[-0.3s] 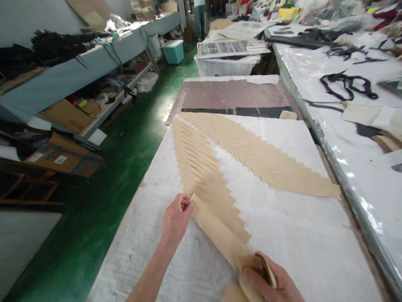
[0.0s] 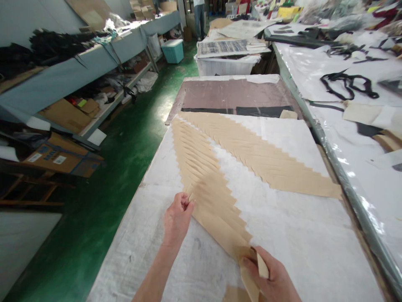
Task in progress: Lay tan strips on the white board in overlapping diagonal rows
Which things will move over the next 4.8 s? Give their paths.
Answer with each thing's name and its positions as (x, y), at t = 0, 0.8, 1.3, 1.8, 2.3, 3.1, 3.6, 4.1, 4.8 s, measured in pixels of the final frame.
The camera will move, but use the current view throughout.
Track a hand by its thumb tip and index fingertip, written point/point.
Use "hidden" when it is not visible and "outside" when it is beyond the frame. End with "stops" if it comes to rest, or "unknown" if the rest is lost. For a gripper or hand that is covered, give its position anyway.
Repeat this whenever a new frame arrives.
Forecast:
bundle of tan strips: (256, 273) (252, 272) (267, 289) outside (268, 281) (266, 272) (262, 268) (297, 299) outside
tan fabric strip: hidden hidden hidden outside (228, 256) (225, 238) (224, 236) (231, 247) (231, 247)
left hand: (192, 202)/(187, 198) (194, 201)/(192, 198) (196, 211)/(202, 203) (252, 270)/(245, 276) (197, 219)/(195, 224) (193, 212)/(191, 218) (196, 211)/(192, 217) (219, 227)/(213, 223) (261, 282)/(257, 278)
right hand: (244, 259)/(247, 265) (251, 253)/(248, 256) (263, 276)/(266, 287) (252, 300)/(255, 298) (253, 279)/(258, 287) (256, 261)/(257, 271) (255, 257)/(259, 266) (283, 287)/(277, 285) (265, 299)/outside

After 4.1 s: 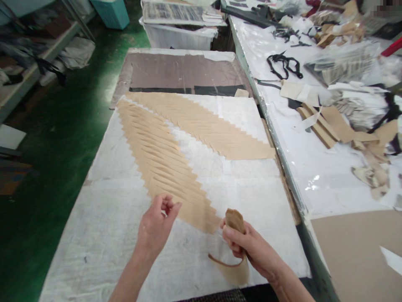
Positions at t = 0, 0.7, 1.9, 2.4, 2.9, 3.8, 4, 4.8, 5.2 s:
bundle of tan strips: (236, 235) (224, 246) (253, 243) (258, 280) (232, 255) (225, 233) (225, 234) (222, 231) (235, 252)
tan fabric strip: hidden (221, 268) outside outside (176, 265) (181, 228) (183, 226) (183, 227) (187, 231)
left hand: (178, 204)/(173, 202) (208, 233)/(208, 232) (163, 228)/(171, 234) (174, 260)/(173, 267) (164, 236)/(161, 241) (159, 209)/(151, 208) (159, 209)/(152, 208) (162, 215)/(166, 207) (174, 223)/(177, 211)
right hand: (225, 231)/(224, 232) (210, 244)/(210, 248) (241, 242)/(241, 257) (238, 298)/(233, 266) (215, 258)/(221, 262) (219, 232)/(218, 232) (220, 232)/(219, 233) (223, 230)/(227, 233) (231, 248)/(220, 253)

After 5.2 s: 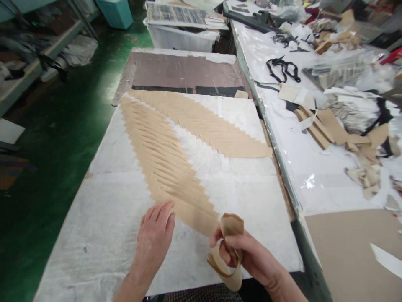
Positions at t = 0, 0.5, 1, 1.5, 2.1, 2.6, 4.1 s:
bundle of tan strips: (231, 241) (224, 251) (217, 251) (227, 250) (230, 246) (225, 243) (235, 256)
tan fabric strip: hidden (221, 266) (208, 258) (193, 244) (194, 231) (190, 223) (193, 222)
left hand: (173, 215)/(176, 205) (212, 239)/(213, 233) (197, 234)/(196, 244) (163, 214)/(163, 220) (164, 211)/(161, 218) (165, 209)/(161, 217) (222, 253)/(219, 248)
right hand: (227, 237)/(217, 243) (211, 249)/(210, 248) (202, 263)/(202, 255) (214, 256)/(217, 262) (218, 239)/(220, 245) (221, 235)/(222, 240) (221, 257)/(223, 249)

